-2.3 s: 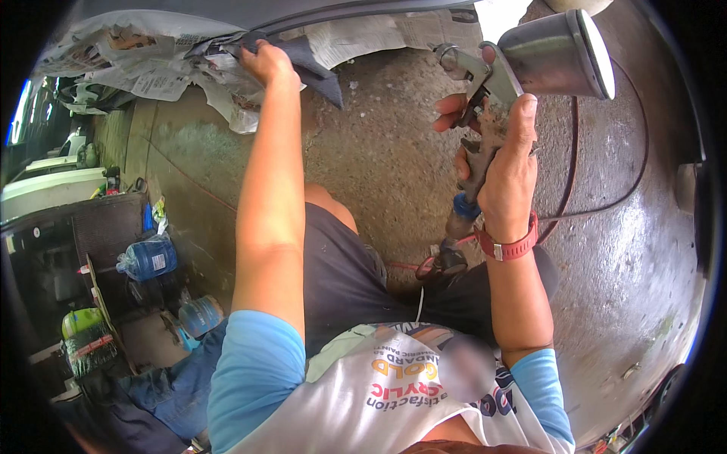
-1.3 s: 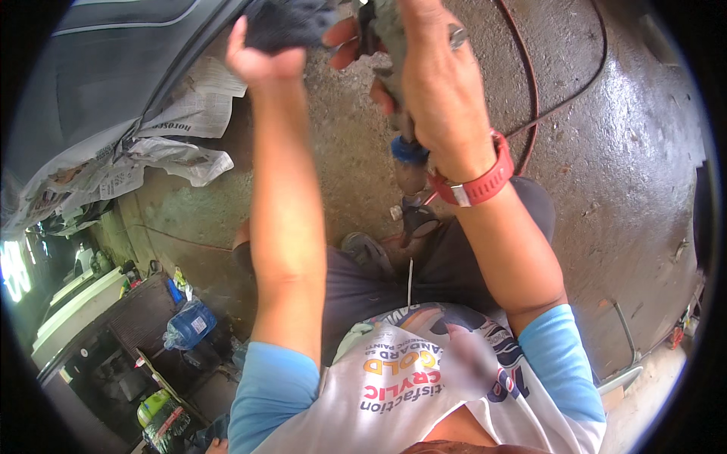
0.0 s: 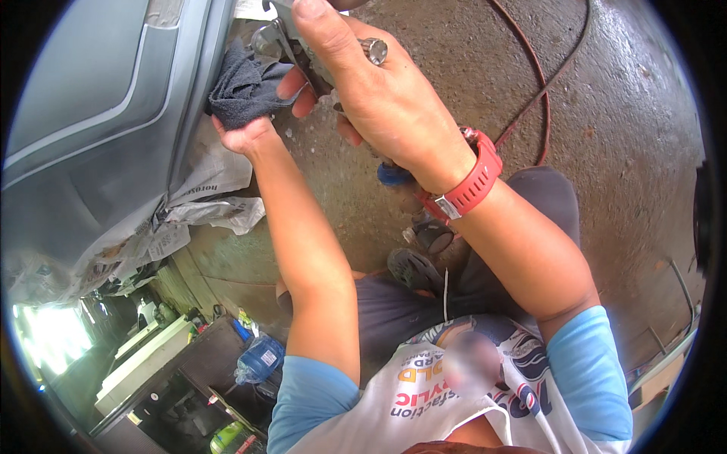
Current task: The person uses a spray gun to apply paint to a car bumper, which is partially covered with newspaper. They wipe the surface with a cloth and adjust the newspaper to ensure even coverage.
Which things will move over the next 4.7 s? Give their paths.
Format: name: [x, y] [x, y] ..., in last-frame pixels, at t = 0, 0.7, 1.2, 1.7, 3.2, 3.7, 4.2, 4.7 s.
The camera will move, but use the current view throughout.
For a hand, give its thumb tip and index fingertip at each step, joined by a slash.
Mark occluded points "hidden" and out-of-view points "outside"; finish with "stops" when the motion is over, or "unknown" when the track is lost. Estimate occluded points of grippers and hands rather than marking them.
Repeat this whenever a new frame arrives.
metal paint spray gun with cup: [298, 28] outside outside [226, 115] [247, 148] [238, 168] [232, 171] [245, 169]
dark gray cloth: [245, 89] [244, 42] [226, 228] [271, 209] [247, 165] [243, 142] [230, 177] [228, 176]
left hand: [212, 113]/[218, 86] [214, 58]/[226, 17] [192, 251]/[198, 219] [256, 190]/[233, 185] [236, 152]/[188, 172] [257, 135]/[195, 120] [226, 166]/[181, 168] [211, 166]/[178, 187]
right hand: [297, 4]/[280, 47] outside/[292, 30] outside/[281, 13] [215, 125]/[228, 121] [234, 159]/[236, 127] [224, 181]/[235, 145] [213, 190]/[234, 145] [229, 182]/[245, 145]

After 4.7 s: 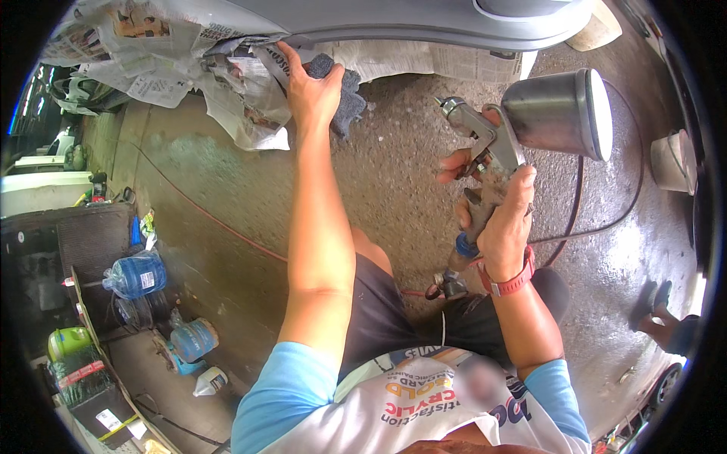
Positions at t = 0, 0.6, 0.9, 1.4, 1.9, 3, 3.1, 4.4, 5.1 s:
metal paint spray gun with cup: [504, 145] [521, 139] [562, 143] [569, 149] [582, 165] [587, 171] [587, 170] [576, 167] [580, 169]
dark gray cloth: [340, 91] [370, 80] [401, 85] [443, 98] [481, 84] [499, 85] stops
left hand: [340, 67]/[276, 44] [379, 74]/[309, 36] [407, 89]/[349, 31] [443, 105]/[442, 36] [503, 89]/[454, 5] [525, 91]/[465, 17] [526, 91]/[465, 16] [525, 93]/[475, 18] [523, 88]/[461, 11]
right hand: [538, 160]/[486, 119] [557, 158]/[501, 114] [602, 172]/[538, 105] [599, 177]/[545, 108] [613, 199]/[556, 121] [617, 206]/[564, 129] [618, 207]/[564, 128] [610, 198]/[550, 128] [612, 201]/[557, 130]

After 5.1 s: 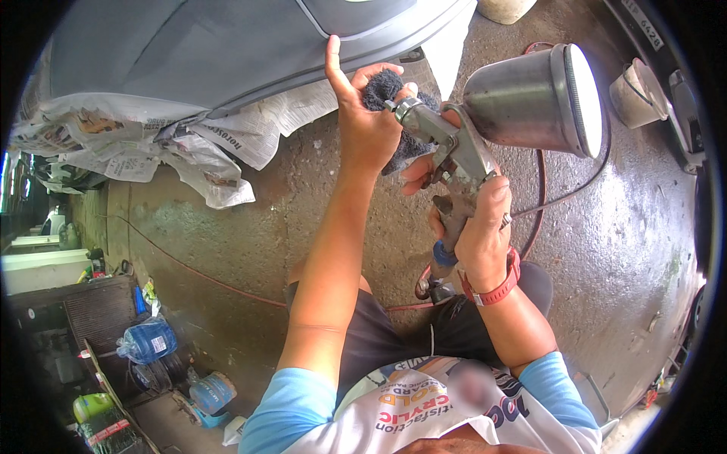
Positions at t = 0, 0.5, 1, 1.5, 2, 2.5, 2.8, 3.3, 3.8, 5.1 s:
metal paint spray gun with cup: [469, 149] [463, 151] [464, 149] [469, 148] [477, 150] [475, 151] [476, 148] [474, 149] [476, 149] [453, 123]
dark gray cloth: [385, 93] [388, 95] [385, 93] [397, 93] [379, 90] [377, 90] [378, 92] [376, 90] [376, 87] [362, 87]
left hand: [413, 89]/[335, 41] [417, 93]/[341, 42] [414, 88]/[336, 42] [421, 95]/[351, 40] [403, 84]/[335, 39] [405, 84]/[329, 38] [407, 87]/[340, 43] [407, 82]/[341, 40] [405, 81]/[330, 39] [389, 81]/[334, 45]
right hand: [505, 170]/[444, 118] [498, 169]/[439, 120] [501, 165]/[439, 119] [506, 168]/[442, 118] [516, 171]/[450, 120] [511, 171]/[450, 121] [511, 168]/[450, 118] [509, 167]/[448, 120] [511, 169]/[454, 120] [461, 161]/[437, 99]

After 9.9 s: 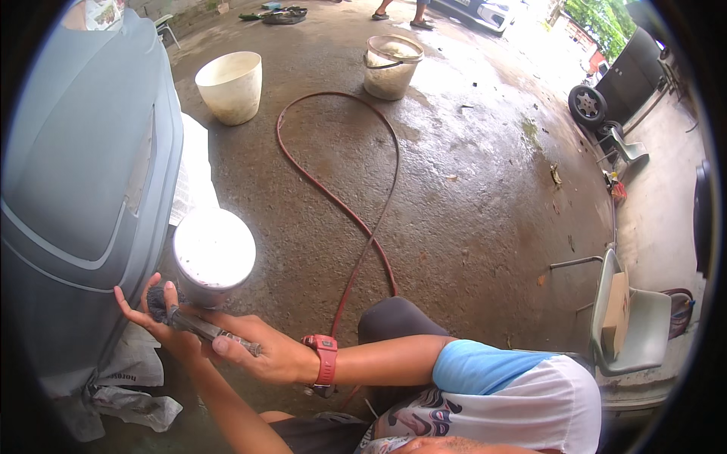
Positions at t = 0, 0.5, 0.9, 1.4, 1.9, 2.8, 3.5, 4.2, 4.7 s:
metal paint spray gun with cup: [200, 316] [203, 313] [201, 313] [203, 309] [203, 309] [202, 310] [197, 314] [222, 299] [215, 293]
dark gray cloth: [158, 301] [155, 297] [154, 297] [156, 299] [154, 298] [149, 300] [154, 303] [168, 296] [173, 301]
left hand: [164, 285]/[118, 285] [164, 282]/[117, 284] [162, 281]/[116, 284] [164, 281]/[119, 285] [165, 282]/[118, 285] [159, 282]/[116, 286] [165, 287]/[121, 286] [179, 289]/[127, 270] [181, 287]/[122, 280]
right hand: [216, 342]/[190, 304] [218, 337]/[189, 299] [216, 338]/[189, 302] [217, 334]/[189, 292] [216, 335]/[188, 294] [216, 335]/[189, 299] [213, 341]/[187, 303] [229, 310]/[206, 286] [224, 299]/[201, 279]

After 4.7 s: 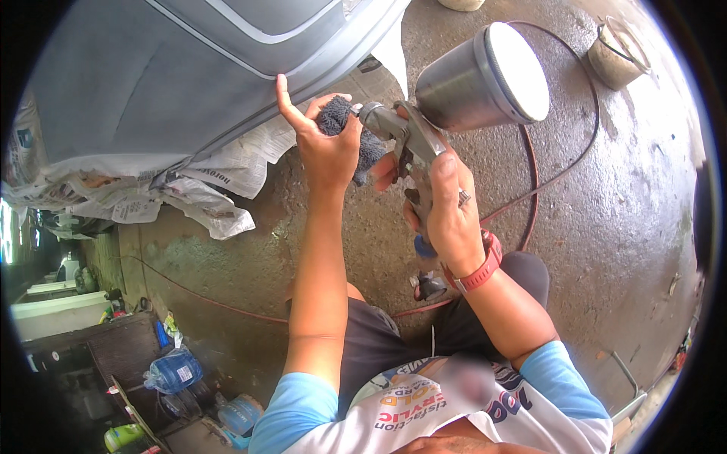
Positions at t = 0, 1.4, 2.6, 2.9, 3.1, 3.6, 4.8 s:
metal paint spray gun with cup: [421, 134] [497, 71] [424, 56] [454, 22] [457, 13] [474, 9] [387, 69]
dark gray cloth: [338, 121] [397, 99] [296, 189] [321, 129] [363, 116] [407, 93] [322, 169]
left hand: [357, 112]/[286, 76] [398, 74]/[376, 6] [302, 163]/[271, 103] [327, 129]/[310, 77] [362, 116]/[345, 47] [415, 58]/outside [325, 167]/[292, 94]
right hand: [442, 145]/[404, 112] [520, 77]/[466, 66] [439, 65]/[400, 55] [471, 22]/[429, 25] [476, 11]/[436, 19] [493, 12]/[449, 14] [407, 70]/[368, 68]

